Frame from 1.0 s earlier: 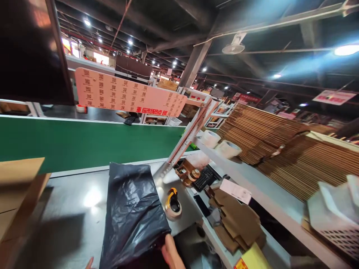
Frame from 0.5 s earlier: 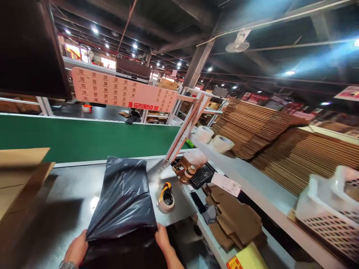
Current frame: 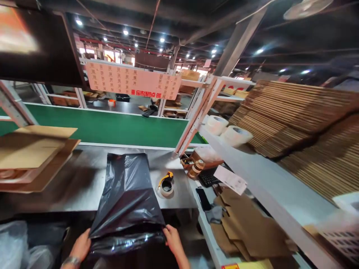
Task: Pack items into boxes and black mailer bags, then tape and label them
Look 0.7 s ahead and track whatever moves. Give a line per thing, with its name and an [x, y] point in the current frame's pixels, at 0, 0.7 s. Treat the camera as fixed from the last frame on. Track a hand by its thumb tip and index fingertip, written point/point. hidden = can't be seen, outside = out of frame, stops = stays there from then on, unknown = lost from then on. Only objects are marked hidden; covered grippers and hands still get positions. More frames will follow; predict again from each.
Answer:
left hand: [89, 244]/[97, 237] [93, 238]/[83, 249]
right hand: [163, 228]/[165, 234] [146, 236]/[145, 227]

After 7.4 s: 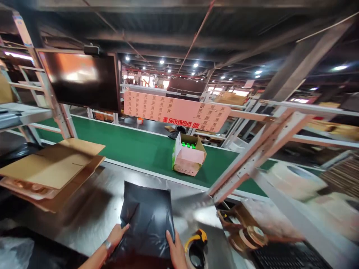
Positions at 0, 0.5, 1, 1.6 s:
black plastic mailer bag: [146, 223] [150, 220] [147, 216] [153, 218]
left hand: [138, 226]/[132, 236] [147, 209]/[145, 211] [146, 179]/[148, 183] [159, 214]/[163, 205]
right hand: [167, 232]/[167, 228] [148, 244]/[155, 233] [148, 240]/[158, 226] [159, 242]/[160, 224]

